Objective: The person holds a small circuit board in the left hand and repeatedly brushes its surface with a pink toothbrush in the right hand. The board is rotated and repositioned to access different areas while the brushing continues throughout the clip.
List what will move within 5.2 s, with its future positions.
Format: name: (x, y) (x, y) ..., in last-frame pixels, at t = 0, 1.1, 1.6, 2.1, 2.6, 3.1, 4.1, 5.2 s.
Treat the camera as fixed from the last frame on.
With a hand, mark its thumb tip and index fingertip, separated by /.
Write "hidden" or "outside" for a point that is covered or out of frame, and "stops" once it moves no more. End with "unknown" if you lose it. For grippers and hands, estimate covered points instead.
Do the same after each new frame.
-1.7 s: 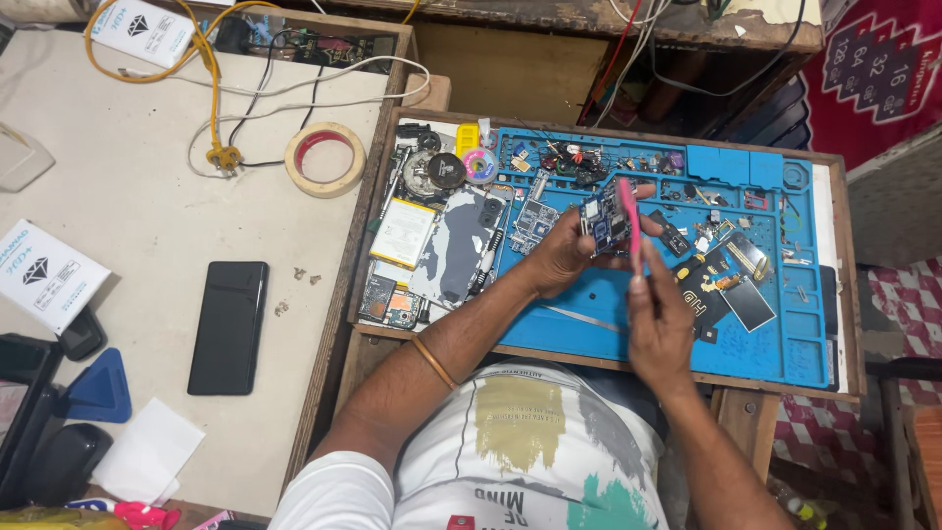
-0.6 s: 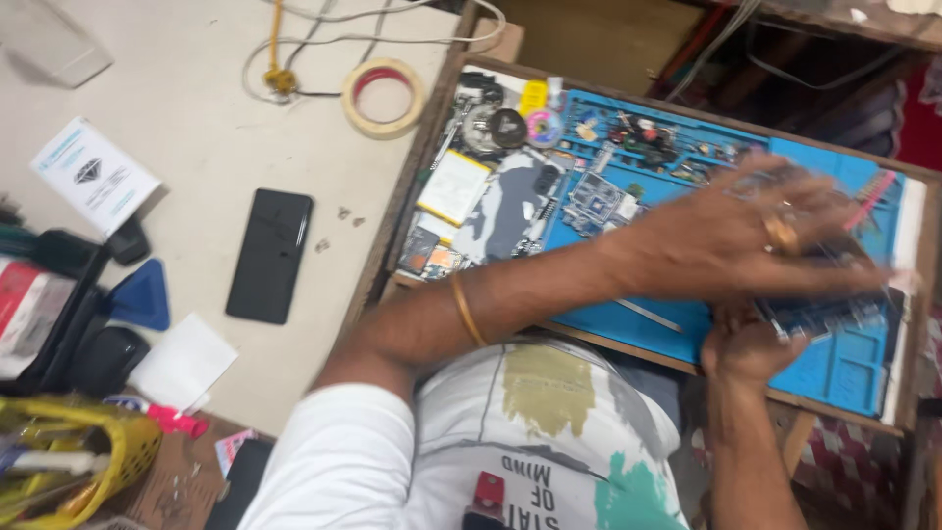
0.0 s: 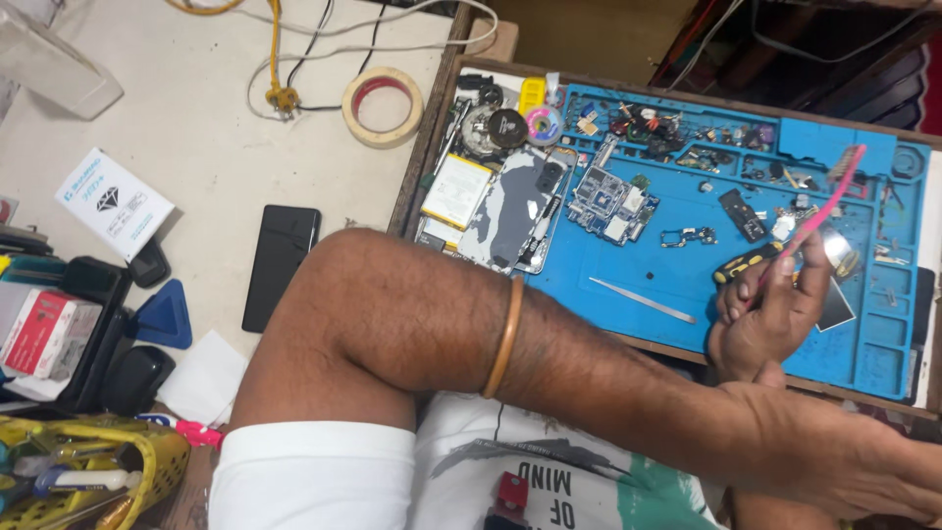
small blue circuit board: hidden (672, 159) (654, 205) (662, 231) (659, 238) (652, 228) (638, 217) (644, 206)
pink toothbrush: (818, 215) (739, 224) (714, 228) (682, 229) (663, 241) (660, 235) (659, 231) (673, 225)
left hand: (873, 479)/(933, 498) (613, 193)/(709, 119) (626, 219)/(676, 170) (655, 272)/(680, 182) (673, 296)/(686, 186) (673, 277)/(674, 181) (649, 249)/(647, 169) (637, 244)/(657, 149)
right hand: (787, 262)/(802, 235) (725, 276)/(748, 238) (714, 279)/(725, 241) (683, 279)/(692, 238) (671, 286)/(672, 244) (670, 287)/(672, 246) (664, 280)/(662, 239) (675, 279)/(677, 242)

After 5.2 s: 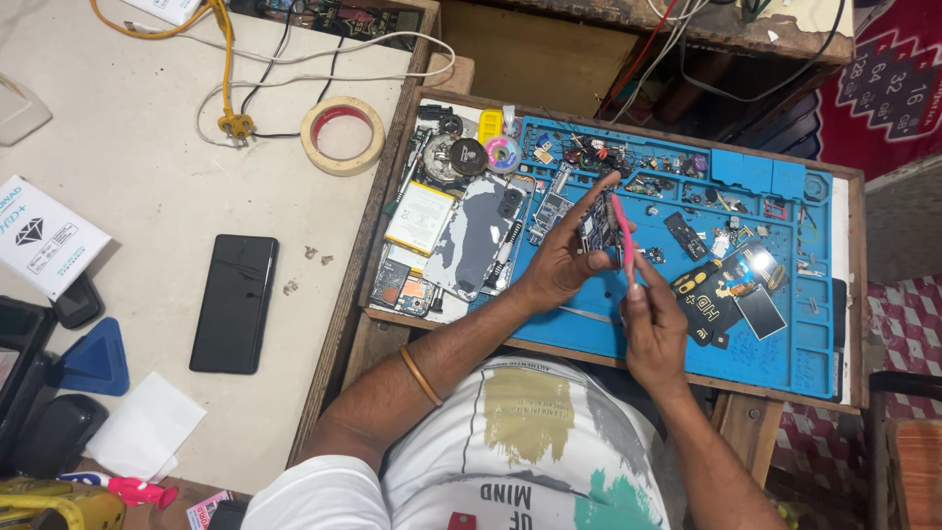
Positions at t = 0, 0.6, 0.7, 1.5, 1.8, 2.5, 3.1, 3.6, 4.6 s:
small blue circuit board: (601, 227) (592, 230) (596, 228) (607, 240) (597, 246) (603, 251) (601, 249) (591, 253) (629, 261)
pink toothbrush: (627, 244) (622, 246) (648, 237) (646, 230) (636, 234) (649, 235) (649, 232) (637, 235) (639, 277)
left hand: (596, 263)/(610, 173) (581, 265)/(605, 177) (584, 266)/(607, 178) (512, 345)/(482, 154) (212, 405)/(73, 119) outside (270, 328)/(205, 146) (570, 340)/(570, 221) (606, 282)/(618, 225)
right hand: (631, 296)/(631, 261) (629, 293)/(632, 258) (649, 284)/(662, 248) (655, 288)/(626, 297) (646, 291)/(616, 302) (658, 291)/(627, 300) (659, 291)/(627, 300) (649, 291)/(617, 300) (678, 290)/(656, 315)

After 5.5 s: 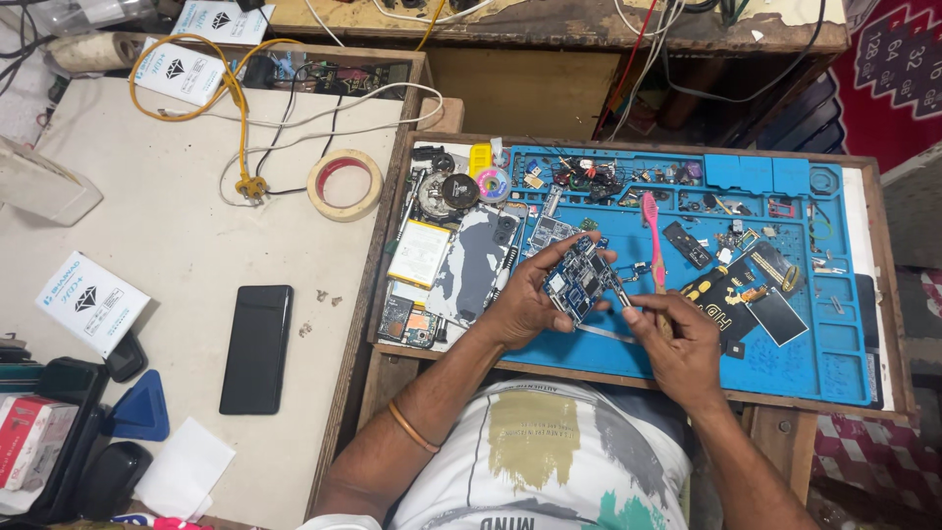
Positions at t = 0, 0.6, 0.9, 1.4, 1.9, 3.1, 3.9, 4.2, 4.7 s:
small blue circuit board: (580, 280) (583, 287) (589, 288) (615, 310) (620, 317) (587, 270) (569, 258) (568, 257) (547, 249)
pink toothbrush: (656, 247) (659, 252) (674, 247) (644, 265) (682, 253) (649, 259) (610, 278) (606, 283) (618, 275)
left hand: (571, 327)/(592, 233) (574, 342)/(598, 241) (587, 347)/(602, 242) (611, 373)/(630, 269) (603, 362)/(634, 287) (581, 307)/(600, 238) (575, 301)/(576, 220) (555, 297)/(576, 225) (498, 247)/(576, 238)
right hand: (630, 314)/(631, 301) (634, 310)/(637, 301) (642, 306)/(646, 295) (611, 350)/(624, 327) (643, 312)/(648, 284) (661, 310)/(662, 275) (637, 314)/(632, 282) (635, 319)/(629, 288) (640, 317)/(639, 286)

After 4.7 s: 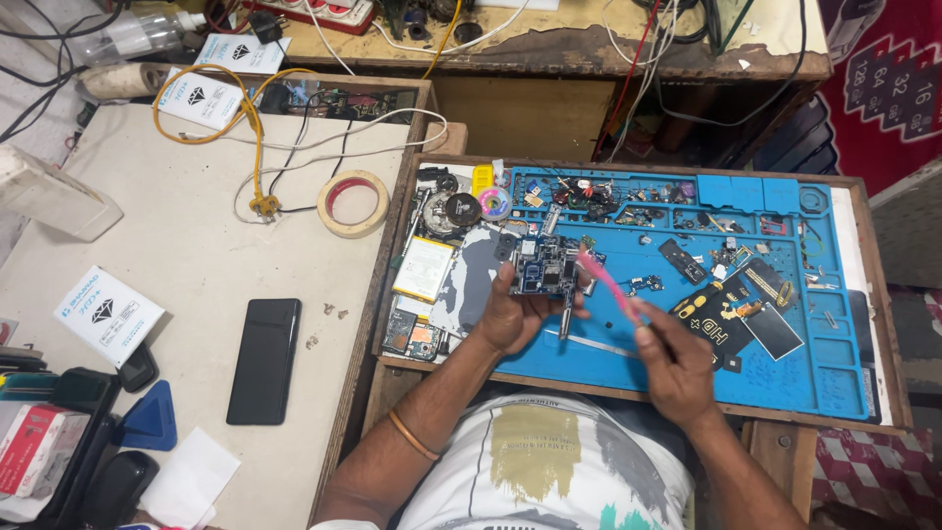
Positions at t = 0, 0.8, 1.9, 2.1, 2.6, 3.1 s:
small blue circuit board: (546, 266) (549, 273) (574, 269) (577, 277) (565, 264) (563, 262)
pink toothbrush: (615, 291) (623, 299) (593, 310) (598, 303) (587, 300) (593, 291)
left hand: (499, 264)/(574, 256) (504, 243)/(578, 276) (553, 289)/(585, 258) (560, 295)/(592, 270) (566, 297)/(549, 225) (570, 297)/(536, 222)
right hand: (637, 333)/(636, 303) (653, 328)/(646, 301) (624, 341)/(620, 310) (622, 335)/(621, 302) (610, 335)/(606, 303) (617, 334)/(612, 302)

